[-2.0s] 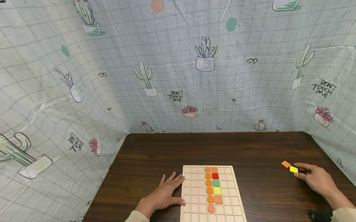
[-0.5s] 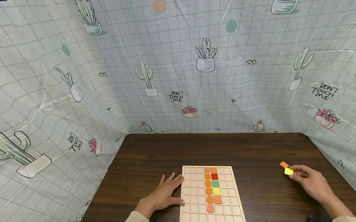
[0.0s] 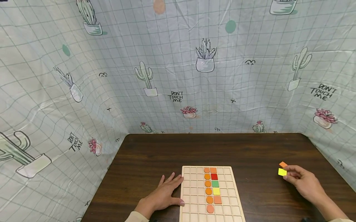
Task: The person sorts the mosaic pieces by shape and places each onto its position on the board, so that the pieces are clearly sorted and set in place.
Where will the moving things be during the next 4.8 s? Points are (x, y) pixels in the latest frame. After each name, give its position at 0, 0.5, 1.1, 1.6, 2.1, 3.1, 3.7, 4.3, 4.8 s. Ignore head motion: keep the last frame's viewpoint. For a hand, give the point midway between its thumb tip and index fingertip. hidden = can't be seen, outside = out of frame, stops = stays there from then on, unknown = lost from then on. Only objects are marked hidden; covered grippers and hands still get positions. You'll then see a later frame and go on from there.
yellow square tile: (283, 172) (275, 172) (268, 173) (258, 175) (253, 176) (239, 185) (232, 191) stops
right hand: (282, 170) (275, 170) (268, 172) (259, 175) (253, 176) (240, 184) (233, 190) (232, 191) (232, 193)

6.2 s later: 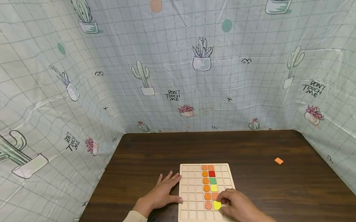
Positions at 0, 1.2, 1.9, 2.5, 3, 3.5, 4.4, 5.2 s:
right hand: (220, 205) (220, 201) (248, 163) (272, 153) (277, 155) (278, 157) (276, 162) (276, 161)

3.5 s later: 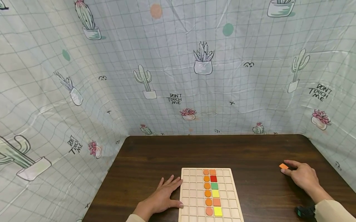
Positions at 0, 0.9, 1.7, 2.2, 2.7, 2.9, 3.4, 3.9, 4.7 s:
orange square tile: (283, 166) (281, 169) (281, 169) (279, 168) (270, 168) (267, 168) (257, 171) (249, 174) (236, 186)
right hand: (282, 162) (281, 168) (280, 166) (279, 165) (270, 166) (266, 166) (257, 169) (249, 173) (236, 185)

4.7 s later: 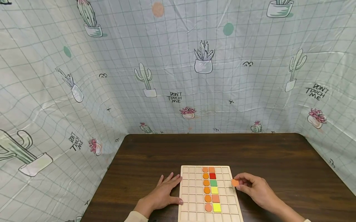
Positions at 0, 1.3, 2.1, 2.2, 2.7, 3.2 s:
orange square tile: (235, 183) (221, 213) (219, 217) (219, 217) (218, 217) hidden
right hand: (235, 182) (222, 213) (221, 218) stops

